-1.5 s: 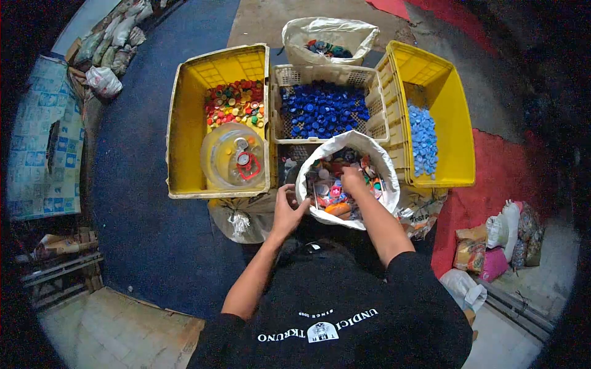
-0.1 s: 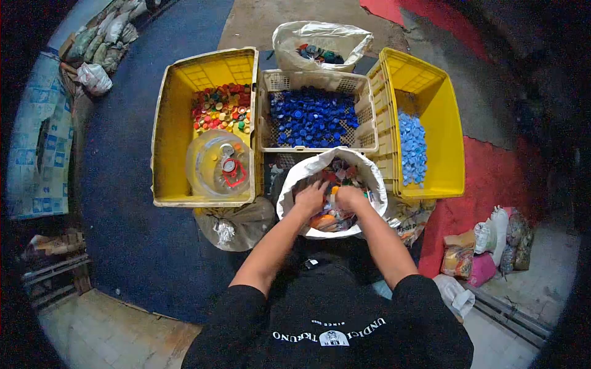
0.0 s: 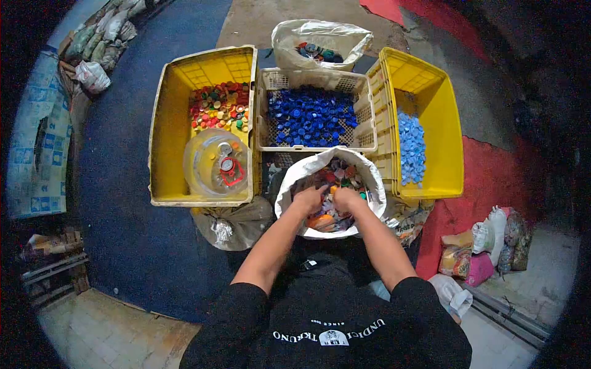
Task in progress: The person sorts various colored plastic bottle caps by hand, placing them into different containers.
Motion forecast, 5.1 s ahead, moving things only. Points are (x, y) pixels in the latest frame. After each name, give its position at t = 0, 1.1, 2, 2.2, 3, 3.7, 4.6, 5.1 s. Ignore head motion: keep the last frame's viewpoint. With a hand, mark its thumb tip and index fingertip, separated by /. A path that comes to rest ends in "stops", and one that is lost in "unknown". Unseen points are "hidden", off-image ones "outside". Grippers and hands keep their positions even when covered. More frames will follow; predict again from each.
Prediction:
bunch of light blue caps: hidden hidden (356, 199) (357, 205) (307, 259) (295, 256) (441, 201) hidden
light blue bottle cap: hidden hidden hidden hidden hidden (323, 186) (451, 217) hidden
left hand: (319, 199)/(324, 184) (311, 223)/(314, 214) (346, 208)/(334, 188) (333, 198)/(339, 197) (295, 249)/(306, 245) (280, 246)/(296, 240) (433, 180)/(440, 193) (339, 224)/(338, 211)
right hand: (338, 200)/(338, 198) (334, 191)/(336, 190) (355, 207)/(360, 201) (359, 214)/(362, 205) (329, 188)/(329, 183) (321, 195)/(325, 183) (472, 228)/(450, 210) (425, 225)/(411, 217)

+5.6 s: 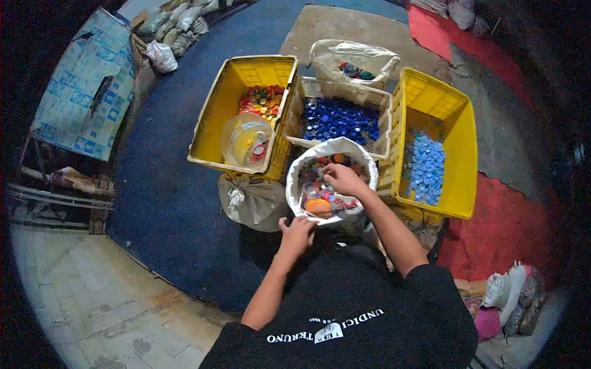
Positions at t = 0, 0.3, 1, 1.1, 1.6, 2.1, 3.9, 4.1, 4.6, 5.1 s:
large orange lid: (319, 207) (319, 207) (319, 207) (319, 207) (319, 207) (319, 207) (319, 207) (319, 207) (310, 204) (327, 195)
small bunch of red caps: hidden hidden (337, 183) (336, 187) (307, 213) (280, 243) (246, 94) hidden hidden hidden
left hand: (313, 233)/(315, 223) (312, 236)/(315, 228) (320, 230)/(321, 223) (321, 223)/(321, 217) (299, 204)/(308, 200) (276, 236)/(280, 229) (224, 110)/(253, 115) (252, 121)/(258, 121) (291, 201)/(287, 185) (283, 215)/(284, 195)
right hand: (326, 177)/(326, 171) (320, 181)/(320, 178) (337, 186)/(339, 184) (337, 188)/(338, 186) (329, 185)/(329, 176) (334, 167)/(336, 168) (305, 177)/(306, 170) (317, 173)/(319, 165) (306, 200)/(309, 187) (322, 196)/(331, 186)

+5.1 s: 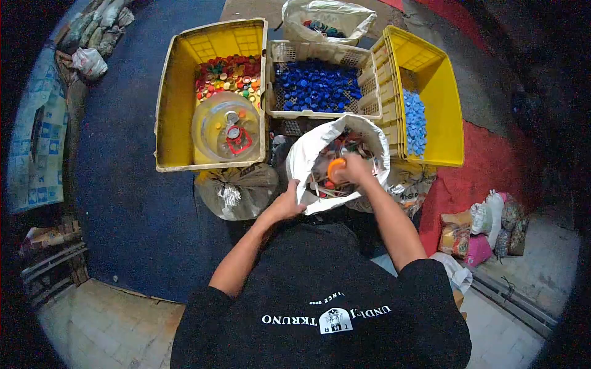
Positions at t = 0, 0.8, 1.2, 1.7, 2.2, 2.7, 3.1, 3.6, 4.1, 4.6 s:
large orange lid: (337, 169) (349, 145) stops
handful of red and orange caps: hidden hidden hidden (342, 173) (365, 162) (358, 165) (351, 169) (344, 173) (349, 166) (362, 158)
left hand: (303, 205)/(296, 182) (306, 209)/(298, 186) (303, 205)/(296, 182) (333, 192)/(337, 176) (324, 196)/(322, 194) (320, 207)/(318, 196) (323, 193)/(317, 191) (326, 174)/(329, 176) (337, 155)/(339, 170) (355, 153)/(353, 161)
right hand: (337, 172)/(342, 160) (331, 192)/(327, 184) (333, 186)/(332, 181) (347, 181)/(348, 168) (355, 160)/(362, 154) (334, 193)/(333, 192) (333, 188)/(338, 187) (342, 177)/(347, 176) (346, 170)/(353, 167) (359, 168)/(357, 151)

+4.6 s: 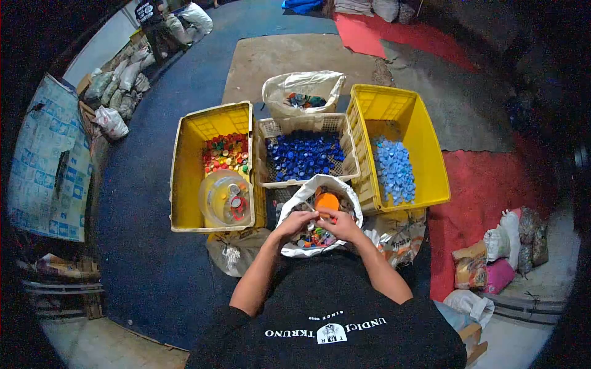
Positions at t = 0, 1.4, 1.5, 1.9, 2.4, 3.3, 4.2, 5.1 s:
handful of red and orange caps: (323, 216) (331, 208) (329, 211) (311, 221) (221, 143) hidden hidden hidden
left hand: (316, 213)/(319, 219) (323, 203)/(327, 202) (322, 204)/(331, 203) (292, 210)/(304, 213) (213, 159)/(213, 155) (293, 226)/(295, 218) (299, 226)/(298, 219) (299, 223)/(297, 218)
right hand: (319, 224)/(320, 211) (341, 204)/(330, 200) (342, 206)/(329, 202) (319, 205)/(310, 209) (274, 140)/(275, 139) (320, 235)/(321, 236) (327, 217)/(330, 220) (324, 223)/(325, 226)

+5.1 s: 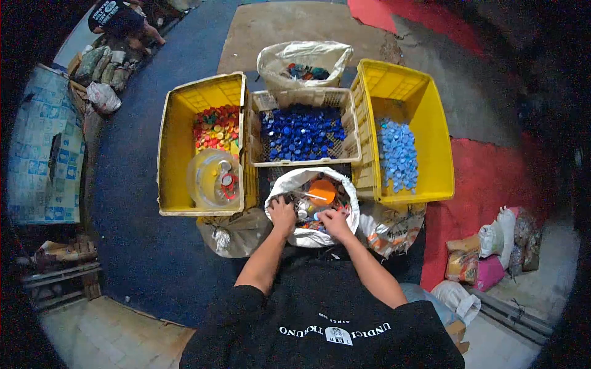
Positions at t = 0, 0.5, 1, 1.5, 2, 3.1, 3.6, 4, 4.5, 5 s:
light blue bottle cap: (318, 216) (318, 221) (321, 219) (320, 203) (315, 210) (284, 228) (283, 234) (285, 234) (288, 230) (308, 212)
light blue bottle cap: hidden hidden hidden hidden hidden hidden hidden hidden (302, 226) (322, 209)
left hand: (292, 210)/(290, 204) (299, 214)/(290, 212) (301, 217)/(291, 212) (324, 208)/(319, 197) (317, 217)/(315, 204) (289, 233)/(278, 213) (287, 239)/(277, 215) (288, 238)/(276, 215) (293, 236)/(284, 216) (313, 220)/(310, 207)
right hand: (318, 214)/(319, 216) (319, 220)/(320, 222) (323, 220)/(324, 222) (333, 207)/(330, 203) (330, 215)/(329, 210) (302, 252)/(299, 247) (304, 237)/(304, 237) (304, 233)/(306, 233) (310, 231)/(308, 226) (322, 215)/(323, 210)

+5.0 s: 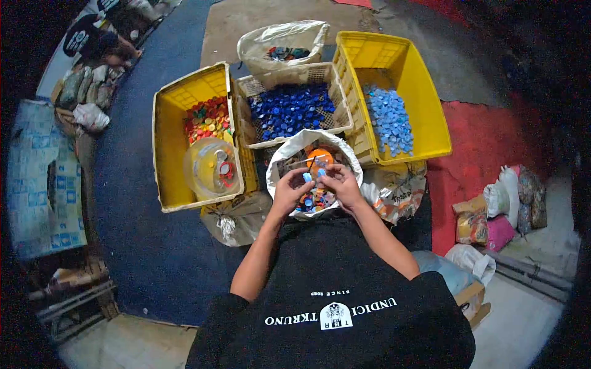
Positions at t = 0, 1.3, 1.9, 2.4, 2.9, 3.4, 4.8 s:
left hand: (313, 184)/(308, 172) (317, 210)/(312, 204) (297, 193)/(297, 190) (311, 165)/(313, 159) (307, 203)/(315, 193) (310, 199)/(310, 193) (331, 171)/(327, 168)
right hand: (322, 179)/(323, 174) (319, 169)/(321, 157) (300, 209)/(301, 202) (295, 199)/(298, 193) (330, 184)/(328, 181) (328, 177)/(336, 168) (344, 173)/(346, 168)

